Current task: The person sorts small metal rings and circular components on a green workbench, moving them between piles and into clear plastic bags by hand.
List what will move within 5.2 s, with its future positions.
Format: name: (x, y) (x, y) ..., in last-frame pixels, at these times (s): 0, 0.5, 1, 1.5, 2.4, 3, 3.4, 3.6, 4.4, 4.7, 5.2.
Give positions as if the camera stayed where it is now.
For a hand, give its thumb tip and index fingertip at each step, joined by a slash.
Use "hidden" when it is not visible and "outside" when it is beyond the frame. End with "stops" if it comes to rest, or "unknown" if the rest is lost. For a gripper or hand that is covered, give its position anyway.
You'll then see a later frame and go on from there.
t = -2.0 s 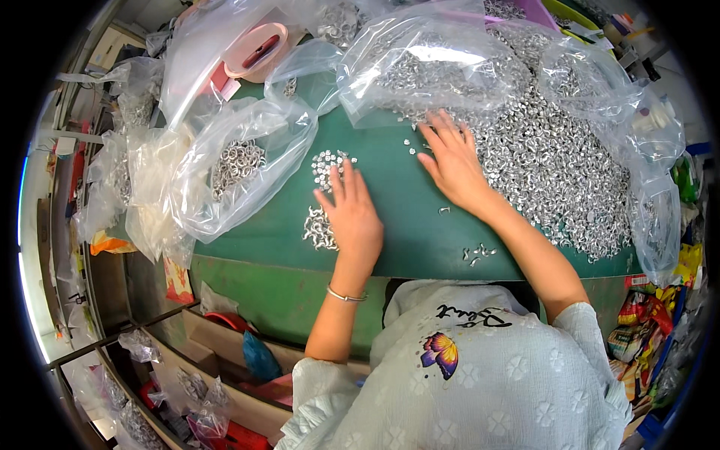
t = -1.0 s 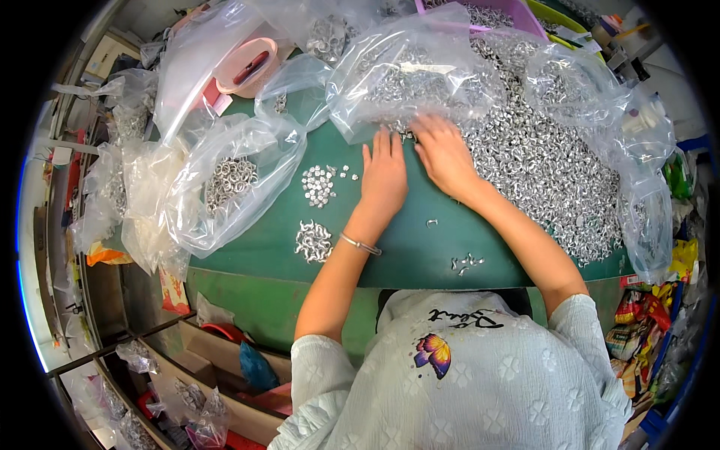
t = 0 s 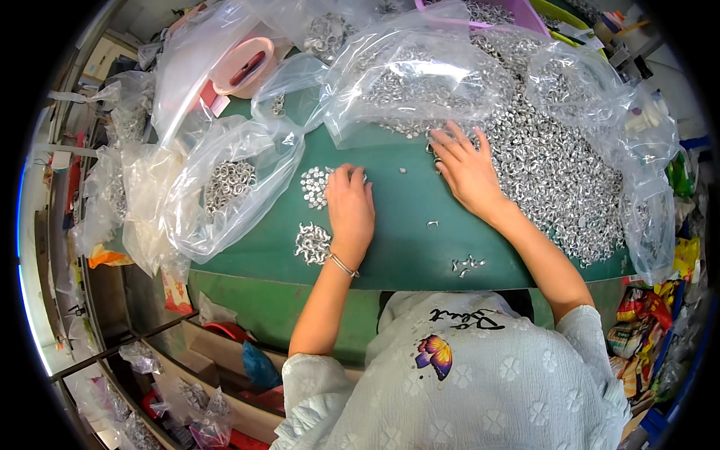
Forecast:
small curved metal piece: hidden hidden hidden hidden (376, 184) (376, 184) (411, 191) (417, 226) hidden hidden hidden
small curved metal piece: hidden hidden (349, 168) (405, 207) (376, 224) (395, 226) (397, 228) (404, 222) hidden hidden hidden
bunch of small silver metal parts: (363, 178) (358, 178) (354, 181) (347, 178) stops
left hand: (373, 186)/(364, 168) (364, 184)/(358, 173) (351, 176)/(346, 170) (399, 212)/(397, 209) (369, 225)/(367, 221) (388, 225)/(388, 220) (390, 227)/(389, 220) (404, 227)/(404, 210) (412, 244)/(425, 224) (396, 258)/(406, 238) (384, 245)/(384, 237)
right hand: (435, 167)/(429, 145) (391, 199)/(388, 191) (376, 190)/(370, 180) (380, 183)/(376, 170) (398, 186)/(394, 175) (382, 190)/(385, 181) (416, 195)/(421, 191) (428, 223)/(431, 216) (434, 181)/(433, 150) (421, 210)/(412, 182) (432, 191)/(426, 171)

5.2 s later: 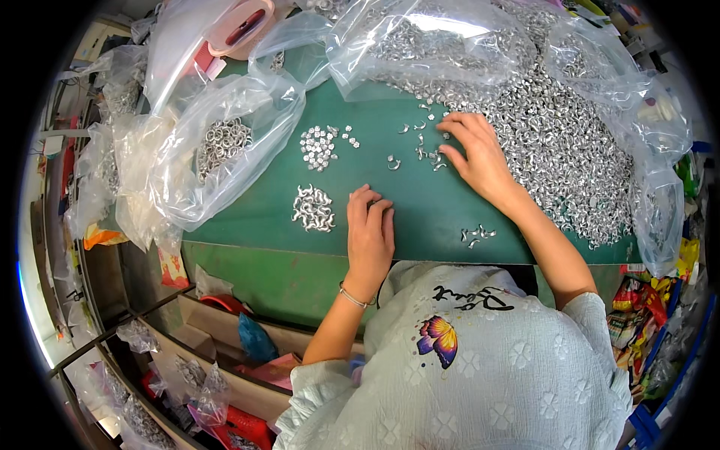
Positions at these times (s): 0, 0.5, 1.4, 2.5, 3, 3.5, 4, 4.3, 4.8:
left hand: (388, 211)/(389, 202) (402, 201)/(402, 184) (424, 182)/(425, 160) (404, 209)/(403, 195) (407, 215)/(401, 193) (404, 214)/(403, 196) (438, 221)/(447, 201) (411, 186)/(409, 164) (422, 188)/(424, 164)
right hand: (441, 156)/(436, 135) (456, 168)/(456, 155) (465, 177)/(458, 161) (444, 175)/(445, 166) (433, 184)/(428, 171) (466, 219)/(469, 212) (454, 179)/(449, 165) (426, 163)/(424, 150) (452, 162)/(447, 153)

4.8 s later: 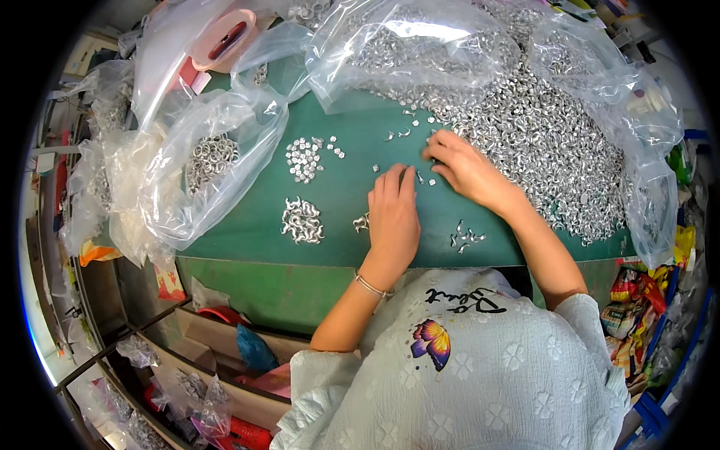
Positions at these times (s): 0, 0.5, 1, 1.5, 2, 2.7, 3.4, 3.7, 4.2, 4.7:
left hand: (409, 194)/(411, 171) (406, 192)/(415, 165) (426, 241)/(438, 219) (364, 217)/(359, 197) (402, 221)/(393, 192) (367, 162)/(369, 152) (363, 133)/(363, 117) (354, 131)/(351, 112) (386, 162)/(389, 145) (412, 164)/(409, 145)
right hand: (439, 167)/(434, 158) (447, 171)/(439, 159) (449, 208)/(446, 199) (402, 185)/(398, 174) (431, 142)/(428, 110) (416, 161)/(406, 131) (397, 140)/(392, 127) (417, 154)/(414, 140) (438, 138)/(433, 126) (441, 141)/(439, 134)

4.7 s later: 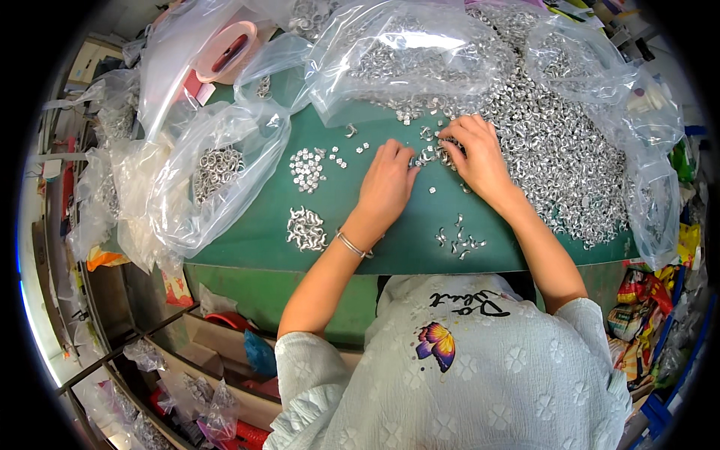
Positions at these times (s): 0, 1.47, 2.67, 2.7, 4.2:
left hand: (414, 172)/(411, 153) (396, 191)/(395, 165) (385, 192)/(387, 178) (385, 193)/(387, 177) (392, 197)/(384, 170)
right hand: (442, 149)/(440, 142) (432, 138)/(432, 126) (397, 167)/(397, 165) (395, 172)/(394, 169) (412, 139)/(413, 132)

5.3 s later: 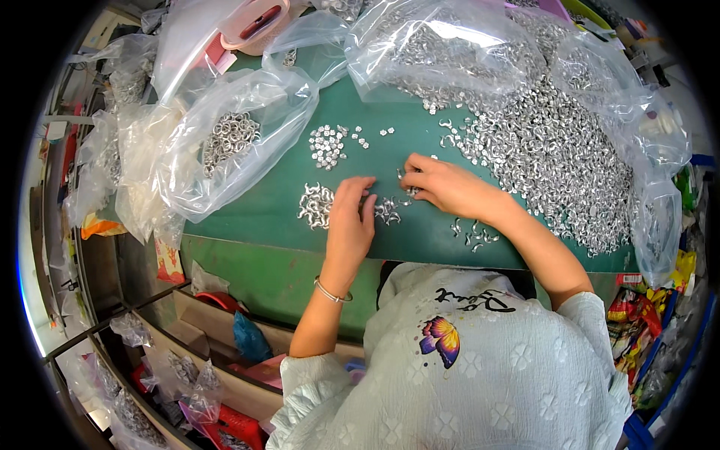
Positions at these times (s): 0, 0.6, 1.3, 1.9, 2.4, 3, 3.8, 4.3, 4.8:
left hand: (370, 197)/(373, 178) (407, 205)/(403, 179) (406, 208)/(403, 191) (409, 189)/(404, 167) (434, 159)/(433, 141) (389, 165)/(390, 156) (346, 200)/(352, 191) (411, 206)/(416, 187) (448, 219)/(458, 200)
right hand: (420, 198)/(407, 187) (472, 195)/(460, 183) (467, 185)/(463, 173) (454, 127)/(448, 115) (459, 142)/(462, 137) (435, 171)/(433, 163) (445, 167)/(441, 152) (463, 199)/(456, 182) (488, 145)/(485, 137)

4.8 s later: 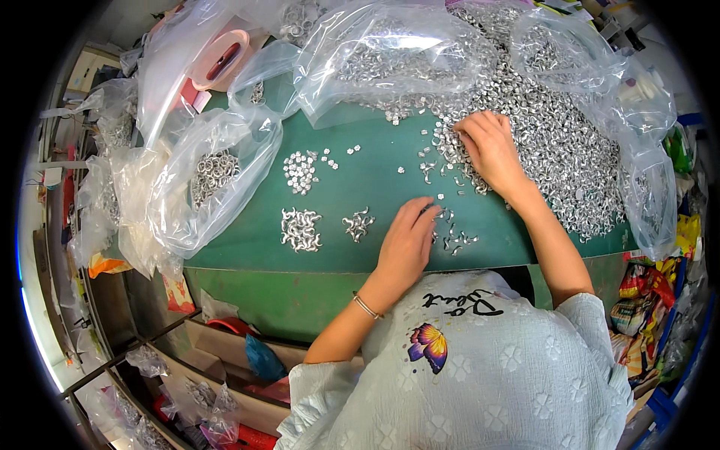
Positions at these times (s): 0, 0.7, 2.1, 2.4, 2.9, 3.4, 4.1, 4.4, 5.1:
left hand: (427, 226)/(434, 205) (415, 214)/(428, 195) (426, 234)/(441, 202) (434, 238)/(450, 210) (431, 191)/(437, 150) (408, 190)/(403, 152) (389, 189)/(396, 158) (388, 189)/(398, 155) (391, 197)/(401, 164)
right hand: (459, 145)/(453, 138) (444, 175)/(443, 167) (447, 197)/(443, 188) (463, 159)/(459, 149) (454, 123)/(455, 115) (418, 170)/(412, 143) (446, 158)/(437, 139) (448, 151)/(439, 137) (436, 178)/(431, 151)

